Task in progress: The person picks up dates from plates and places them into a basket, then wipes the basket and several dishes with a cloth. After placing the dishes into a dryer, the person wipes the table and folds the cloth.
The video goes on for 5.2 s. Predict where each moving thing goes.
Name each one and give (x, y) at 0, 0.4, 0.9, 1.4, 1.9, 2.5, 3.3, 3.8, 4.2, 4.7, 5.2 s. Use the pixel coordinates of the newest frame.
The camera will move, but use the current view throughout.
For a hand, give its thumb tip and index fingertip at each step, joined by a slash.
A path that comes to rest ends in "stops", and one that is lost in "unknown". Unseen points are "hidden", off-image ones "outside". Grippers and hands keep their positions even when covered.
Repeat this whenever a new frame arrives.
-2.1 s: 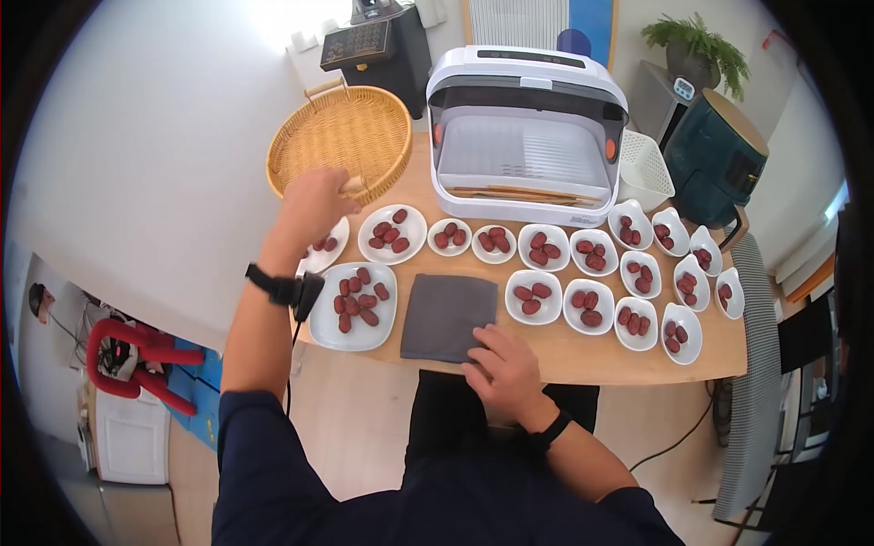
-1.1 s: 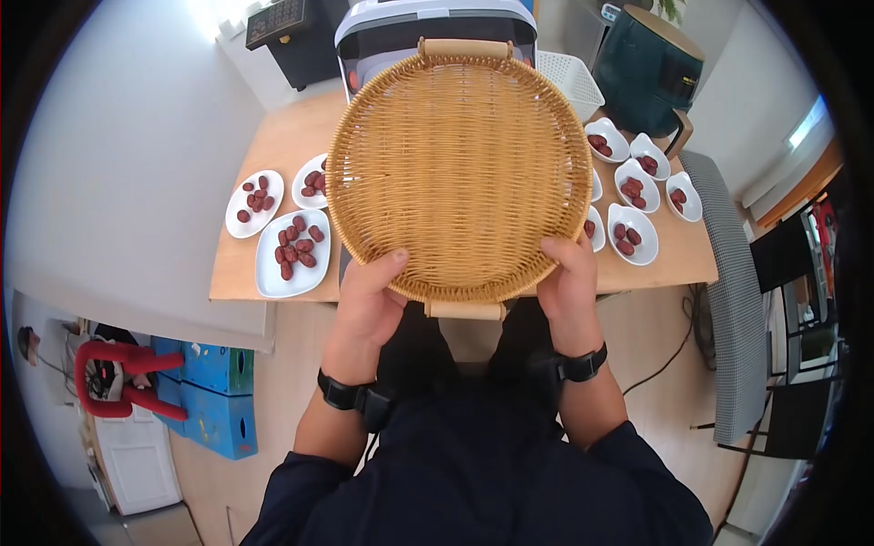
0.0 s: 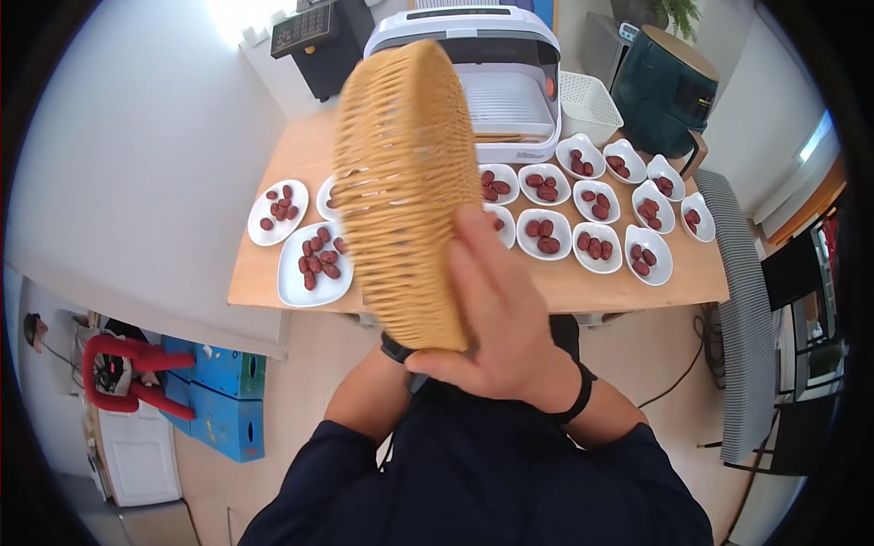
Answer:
round wicker basket with handles: (407, 195) (406, 219) (455, 200) (351, 244) (359, 245) (363, 252) (334, 271) (348, 286) (478, 245) (473, 242) (434, 197)
left hand: (419, 219)/(471, 209) (466, 227)/(535, 254) (398, 226)/(415, 220) (414, 247)/(487, 278) (428, 249)/(497, 285) (428, 255)/(483, 295) (402, 273)/(462, 318) (391, 285)/(458, 326) (384, 245)/(394, 236) (390, 302)/(421, 269) (382, 254)/(393, 223)
right hand: (413, 354)/(448, 239) (393, 375)/(376, 308) (485, 328)/(481, 237) (492, 231)/(489, 211) (499, 220)/(496, 208) (508, 225)/(505, 218) (505, 310)/(499, 305) (494, 310)/(487, 290) (593, 275)/(562, 224) (582, 228)/(561, 191) (602, 198)/(595, 194)

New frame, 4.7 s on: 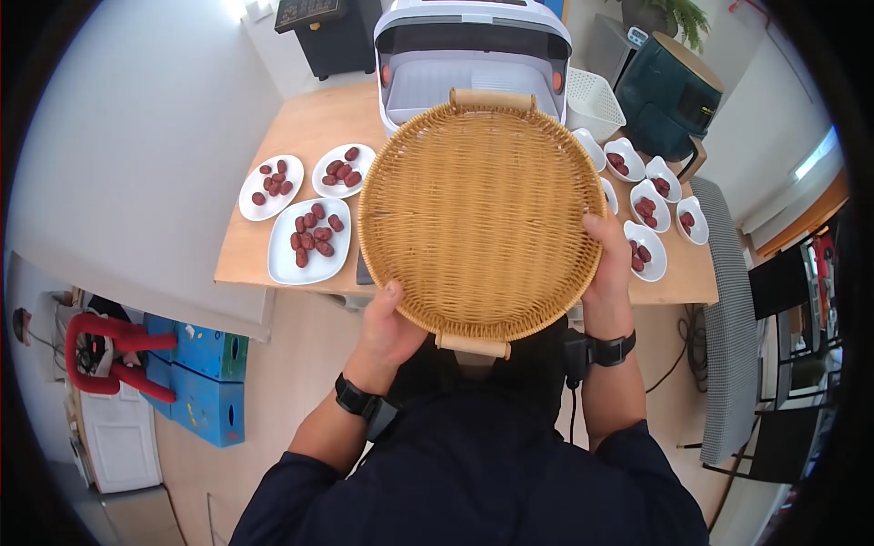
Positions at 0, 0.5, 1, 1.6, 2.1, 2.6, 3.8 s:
round wicker basket with handles: (481, 222) (438, 177) (451, 184) stops
bunch of red dates: (617, 162) (617, 162) (617, 162) (617, 160) (524, 167) (495, 220) (486, 225)
left hand: (392, 280)/(424, 248) (382, 231)/(394, 201) (391, 226)/(401, 205) (385, 234)/(401, 212) (394, 227)/(410, 205) stops
right hand: (590, 216)/(570, 179) (608, 190)/(600, 186) (639, 169)/(637, 166) (617, 167)/(612, 161) (526, 185)/(512, 170) (548, 173)/(539, 160) (569, 151)/(571, 142)

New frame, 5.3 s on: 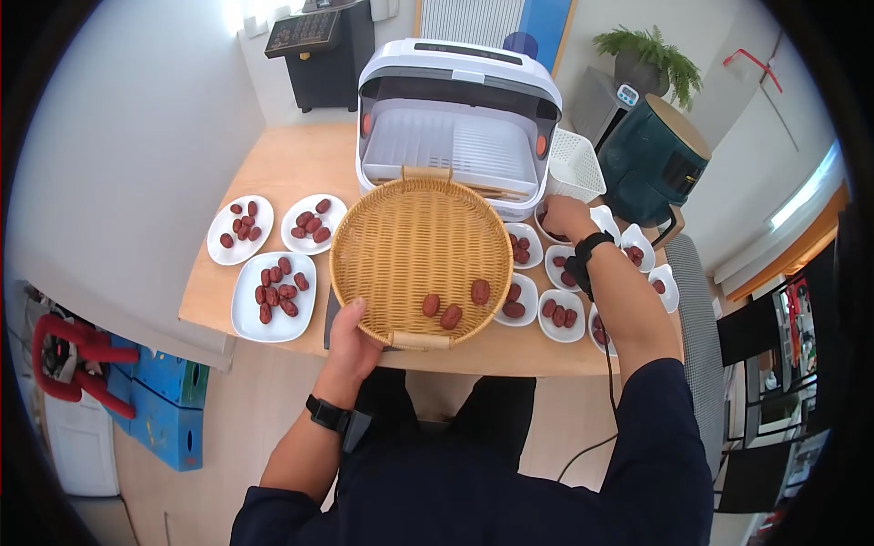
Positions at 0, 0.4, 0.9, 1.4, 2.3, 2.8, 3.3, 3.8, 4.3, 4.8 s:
bunch of red dates: (545, 212) (544, 214) (547, 219) (495, 222) (463, 261) (467, 262) stops
bunch of red dates: (564, 269) (564, 269) (564, 269) (564, 269) (560, 257) (530, 228) (482, 249) (479, 257) (478, 256) hidden
bunch of red dates: (559, 314) (559, 314) (559, 314) (559, 314) (559, 314) (559, 314) (559, 314) (551, 309) (554, 309) (452, 287)
right hand: (547, 217)/(548, 211) (546, 217)/(547, 211) (548, 216)/(549, 210) (500, 233)/(493, 223) (563, 263)/(560, 257) (530, 245)/(525, 230) (511, 237)/(504, 226) (555, 318)/(549, 302) (557, 313)/(554, 307) (461, 299)/(453, 292)

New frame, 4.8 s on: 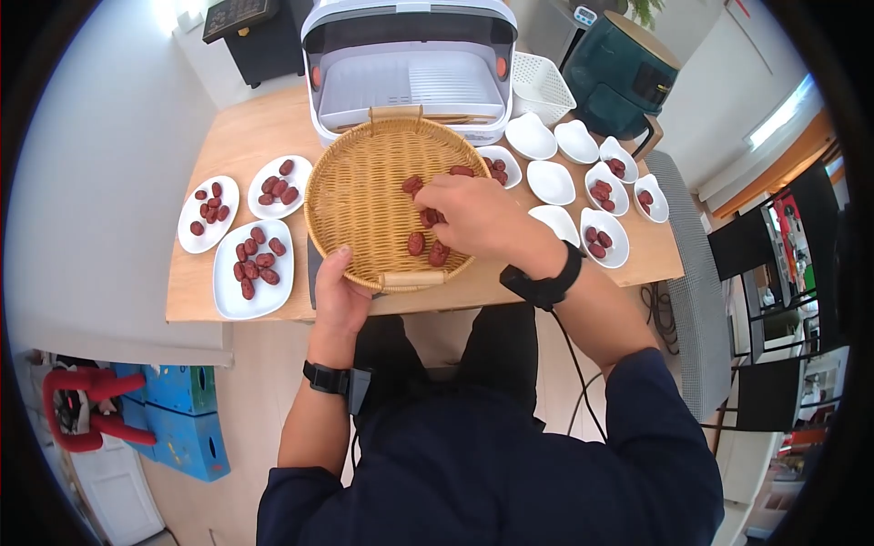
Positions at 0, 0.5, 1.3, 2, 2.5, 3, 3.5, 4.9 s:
bunch of red dates: (447, 195) (449, 198) (450, 198) (454, 202) (452, 201) (456, 205) (459, 208) hidden
bunch of red dates: (432, 216) (441, 234) (439, 238) (442, 238) (440, 238) hidden hidden hidden
bunch of red dates: (597, 242) (597, 242) (507, 178) (473, 192) (471, 190) hidden hidden hidden
bunch of red dates: (602, 195) (602, 195) (602, 195) (602, 195) (598, 186) (463, 156) (448, 169) hidden
bunch of red dates: (616, 167) (616, 167) (616, 167) (616, 167) (616, 167) (616, 167) hidden (411, 171)
right hand: (443, 225)/(434, 220) (603, 236)/(602, 224) (511, 193)/(501, 170) (600, 181)/(604, 178) (600, 196)/(595, 193) (464, 171)/(449, 158) (608, 151)/(607, 144) (421, 181)/(405, 172)

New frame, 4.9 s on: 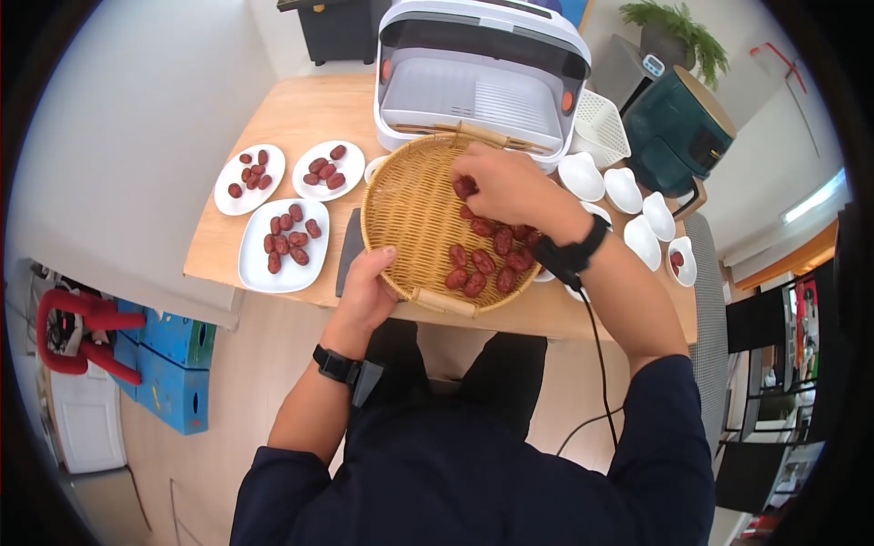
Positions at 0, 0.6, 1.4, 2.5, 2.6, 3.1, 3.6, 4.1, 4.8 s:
round wicker basket with handles: (453, 221) (460, 223) (457, 220) (413, 215) (415, 216) (419, 223) (419, 218) (415, 217) (408, 214)
bunch of red dates: hidden (499, 190) (493, 188) (428, 178) (428, 181) hidden hidden hidden hidden
bunch of red dates: (466, 187) (475, 172) (467, 174) (411, 165) (411, 167) hidden hidden hidden hidden
bunch of red dates: (676, 261) (676, 261) (644, 203) (401, 204) (397, 210) hidden hidden hidden hidden
bunch of red dates: (547, 204) (547, 204) (547, 204) (535, 193) (544, 179) (448, 203) (442, 206) hidden hidden
bunch of red dates: (538, 263) (538, 263) (538, 263) (538, 263) (538, 263) (538, 263) (524, 243) (548, 206) hidden
left hand: (390, 250)/(412, 228) (388, 250)/(406, 227) (387, 247)/(407, 224) (352, 251)/(372, 224) (353, 252)/(373, 228) (360, 251)/(379, 227) (355, 249)/(370, 226) (355, 250)/(374, 229) (342, 247)/(358, 222)
right hand: (473, 200)/(460, 187) (690, 222)/(691, 221) (646, 216)/(643, 199) (538, 198)/(536, 192) (547, 189)/(543, 181) (455, 214)/(451, 191) (527, 250)/(525, 243) (543, 219)/(537, 207) (538, 157)/(534, 152)

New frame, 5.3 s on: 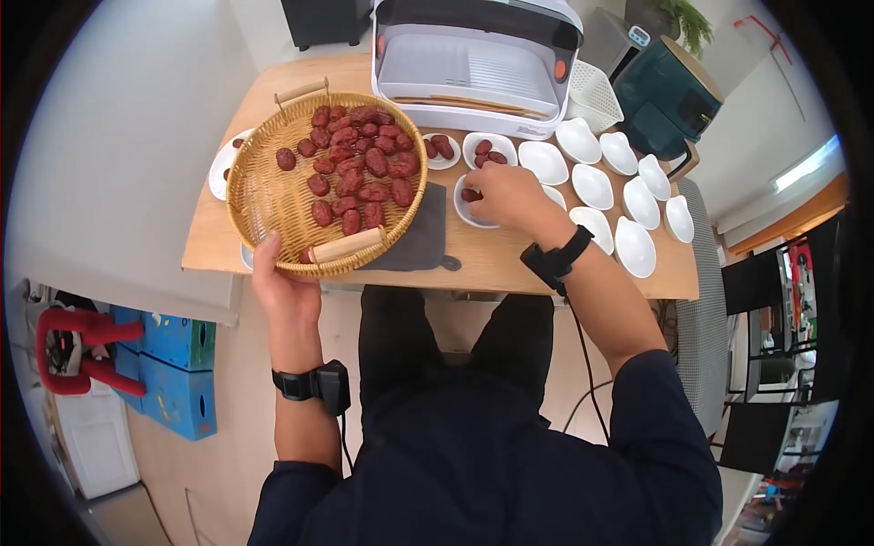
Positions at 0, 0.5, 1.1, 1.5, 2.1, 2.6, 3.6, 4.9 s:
round wicker basket with handles: (328, 184) (336, 189) (367, 194) (337, 195) (342, 197) (335, 202) (319, 212) (288, 217)
bunch of red dates: (471, 194) (475, 191) (353, 154) hidden hidden hidden hidden hidden
bunch of red dates: (489, 154) (489, 154) (486, 154) (484, 153) (477, 155) (480, 156) (294, 156) hidden
left hand: (270, 235)/(276, 209) (281, 241)/(287, 212) (306, 239)/(314, 210) (282, 246)/(287, 221) (285, 244)/(291, 220) unknown
right hand: (478, 202)/(475, 196) (477, 195)/(474, 187) (433, 137)/(423, 126) (490, 162)/(485, 155) (485, 166)/(474, 157) (490, 172)/(478, 158) (409, 108)/(399, 97) (423, 148)/(426, 143)

